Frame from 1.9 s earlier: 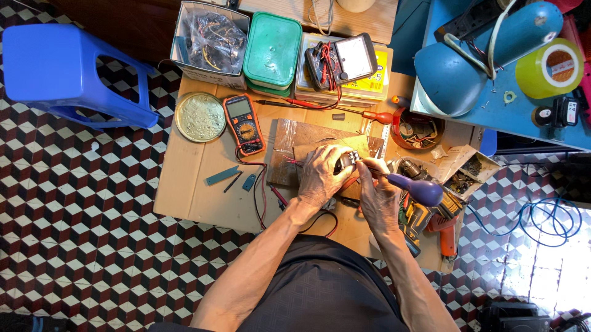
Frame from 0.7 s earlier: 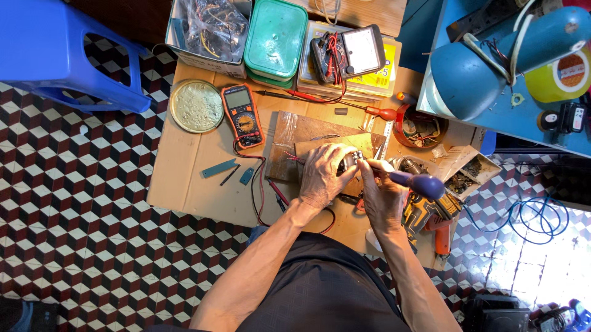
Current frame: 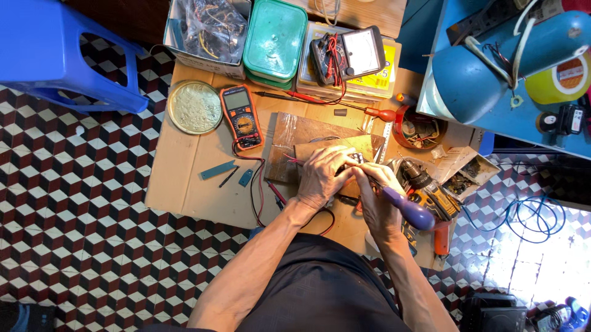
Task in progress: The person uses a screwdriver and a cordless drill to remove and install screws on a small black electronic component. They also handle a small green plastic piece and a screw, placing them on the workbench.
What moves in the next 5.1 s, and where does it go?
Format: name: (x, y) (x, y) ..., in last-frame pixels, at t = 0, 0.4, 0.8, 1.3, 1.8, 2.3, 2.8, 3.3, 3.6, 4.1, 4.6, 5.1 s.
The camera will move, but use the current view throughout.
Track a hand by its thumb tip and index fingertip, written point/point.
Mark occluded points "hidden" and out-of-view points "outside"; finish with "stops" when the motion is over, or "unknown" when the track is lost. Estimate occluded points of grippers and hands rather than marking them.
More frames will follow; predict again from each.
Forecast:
purple-handled screwdriver: (403, 203) (441, 226) (421, 255) (384, 298) (375, 286) (377, 256) (391, 214) (389, 207) (392, 200) (396, 188) (402, 172) (384, 180)
small black electronic component with metal bracket: (346, 163) (341, 166) (326, 171) (326, 171) (326, 171) (326, 171) (337, 165) (336, 164) (337, 163) (337, 164) (345, 158) (345, 158)
left hand: (354, 170)/(350, 161) (340, 160)/(337, 159) (336, 194)/(342, 192) (341, 213)/(345, 218) (339, 210)/(343, 218) (331, 189)/(336, 200) (345, 175)/(345, 149) (345, 171)/(344, 150) (344, 170)/(345, 150) (345, 171)/(346, 158) stops
right hand: (355, 173)/(357, 165) (391, 188)/(391, 179) (372, 220)/(373, 209) (346, 246)/(353, 241) (341, 239)/(351, 232) (340, 216)/(346, 210) (353, 175)/(358, 173) (352, 171)/(357, 169) (352, 169)/(359, 168) (352, 164)/(357, 162) (359, 166)/(368, 162) (383, 191)/(396, 167)

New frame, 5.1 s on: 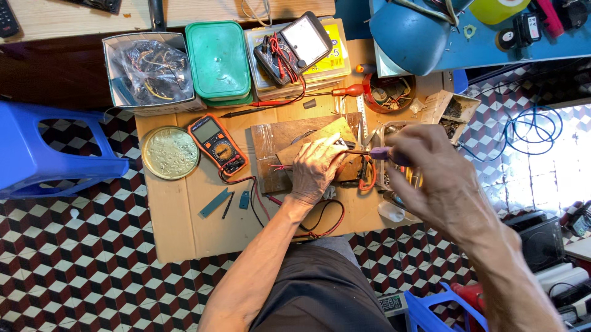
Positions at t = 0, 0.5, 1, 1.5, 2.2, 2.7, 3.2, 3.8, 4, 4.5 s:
purple-handled screwdriver: (384, 154) (384, 158) (383, 154) (387, 158) (415, 177) (370, 207) (341, 180) stops
small black electronic component with metal bracket: (337, 146) (337, 146) (337, 147) (335, 147) (336, 148) (327, 160) (327, 158) (323, 156) stops
yellow and black cordless drill: (426, 157) (426, 157) (426, 157) (426, 157) (426, 157) (426, 157) (426, 157) (427, 154) (447, 162) (491, 177)
left hand: (343, 156)/(341, 147) (342, 155)/(341, 147) (342, 155)/(340, 147) (341, 156)/(338, 148) (342, 158)/(340, 150) (343, 163)/(334, 152) (341, 162)/(338, 155) (378, 193)/(364, 172) (419, 207)/(407, 191) (471, 144)/(465, 139)
right hand: (388, 168)/(392, 139) (372, 172)/(387, 146) (373, 162)/(385, 146) (364, 161)/(384, 149) (415, 181)/(429, 166) (386, 214)/(379, 209) (379, 196)/(388, 184) (412, 164)/(428, 167) (440, 173)/(434, 167) (473, 200)/(478, 181)

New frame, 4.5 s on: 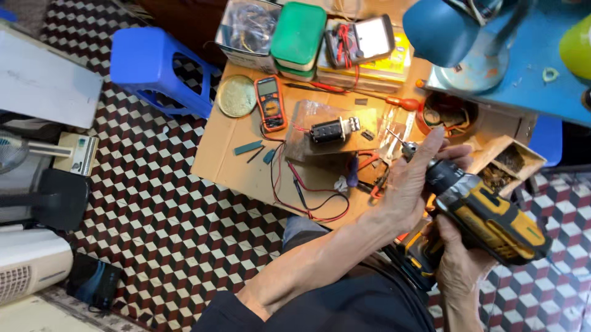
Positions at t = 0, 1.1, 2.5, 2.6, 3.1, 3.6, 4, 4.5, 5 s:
yellow and black cordless drill: (483, 217) (417, 218) (422, 176) stops
long green plastic bit case: (248, 148) (248, 148) (248, 148) (248, 148) (248, 148) (241, 146) (240, 147) (238, 142) (236, 141)
thin metal drill bit: (394, 136) hidden hidden (253, 165) (254, 153) (255, 141) (235, 132) (234, 130) hidden
left hand: (434, 136)/(445, 143) (349, 125)/(373, 128) (261, 169)/(255, 167) (252, 168)/(248, 165) (242, 147)/(240, 138) (238, 144)/(234, 133) (237, 147)/(230, 133) (232, 144)/(226, 130) (229, 141)/(224, 128)
right hand: (439, 218)/(455, 203) (406, 215)/(412, 203) (272, 175)/(275, 172) (252, 162)/(255, 163) (263, 142)/(263, 144) (259, 139)/(262, 138) (239, 135)/(243, 133) (235, 138)/(239, 134) (240, 139)/(243, 140)

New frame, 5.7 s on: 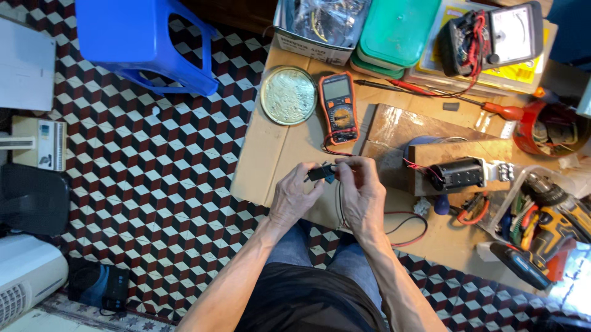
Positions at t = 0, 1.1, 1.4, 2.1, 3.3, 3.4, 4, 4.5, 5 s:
long green plastic bit case: (319, 172) (317, 174) (295, 164) (308, 168) (404, 216) (408, 219) (451, 225) (492, 248) (515, 222)
short green plastic cap: (331, 179) (331, 179) (331, 179) (362, 149) (441, 195) (442, 199) (480, 216) (513, 242) hidden
left hand: (321, 180)/(314, 164) (317, 182)/(316, 165) (301, 173)/(291, 158) (311, 177)/(307, 154) (401, 226)/(412, 203) (404, 227)/(414, 205) (454, 240)/(467, 218) (493, 258)/(503, 239) (410, 249)/(407, 226)
right hand: (342, 167)/(344, 163) (331, 165)/(332, 164) (329, 170)/(331, 162) (364, 157)/(366, 142) (443, 200)/(443, 190) (442, 204)/(441, 194) (478, 220)/(479, 212) (497, 247)/(486, 233) (504, 228)/(506, 231)

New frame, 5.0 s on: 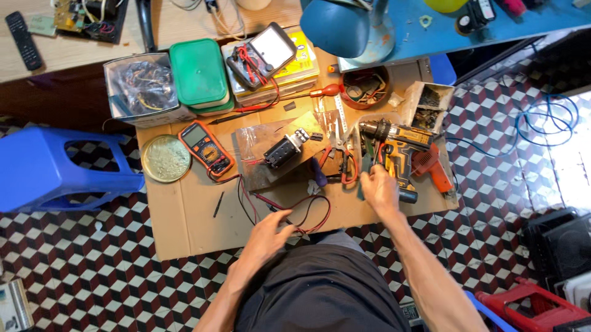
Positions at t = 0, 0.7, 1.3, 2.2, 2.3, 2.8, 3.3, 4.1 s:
yellow and black cordless drill: (402, 143) (402, 143) (401, 146) (409, 167) (409, 164) (416, 163) (418, 158) (427, 145)
black screwdriver bit: (218, 205) (222, 203) (219, 210) (326, 128) (324, 124) (330, 117) (333, 114) (314, 87)
left hand: (293, 228)/(288, 210) (222, 204)/(213, 199) (230, 216)/(222, 209) (315, 113)/(329, 102) (315, 110)/(330, 98) (316, 105)/(333, 101) (321, 104)/(335, 109) (332, 83)/(368, 82)
right hand: (363, 172)/(370, 174) (364, 196)/(369, 194) (383, 162)/(409, 156) (385, 190)/(381, 177) (386, 187)/(384, 175) (388, 188)/(381, 176) (388, 181)/(384, 176) (401, 170)/(391, 150)

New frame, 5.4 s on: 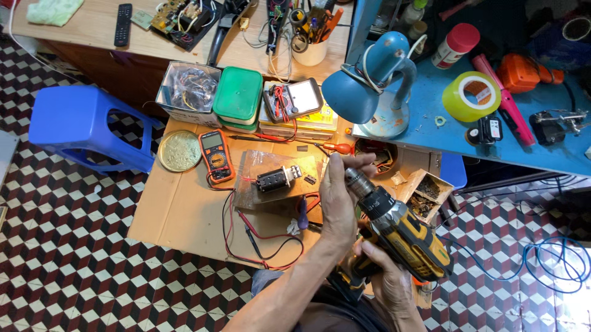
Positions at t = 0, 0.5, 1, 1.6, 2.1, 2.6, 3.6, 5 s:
small black electronic component with metal bracket: (275, 179) (275, 179) (275, 179) (275, 179) (275, 179) (293, 188) stops
yellow and black cordless drill: (405, 235) (380, 238) (377, 250) (325, 306) (338, 302) (382, 252) (366, 242) (357, 209)
black screwdriver bit: (324, 151) (317, 157) (324, 169) (311, 205) (312, 200) (315, 192) (304, 195) (298, 186)
left hand: (332, 157)/(360, 161) (325, 162)/(339, 167) (333, 172)/(346, 181) (339, 225)/(328, 237) (319, 216)/(335, 233) (306, 200)/(300, 178) (302, 196)/(299, 182) (304, 190)/(301, 179)
right hand: (367, 246)/(369, 231) (351, 247)/(356, 232) (350, 264)/(356, 245) (318, 287)/(336, 262) (304, 297)/(331, 270) (345, 270)/(354, 262) (332, 262)/(340, 260) (327, 228)/(340, 239)

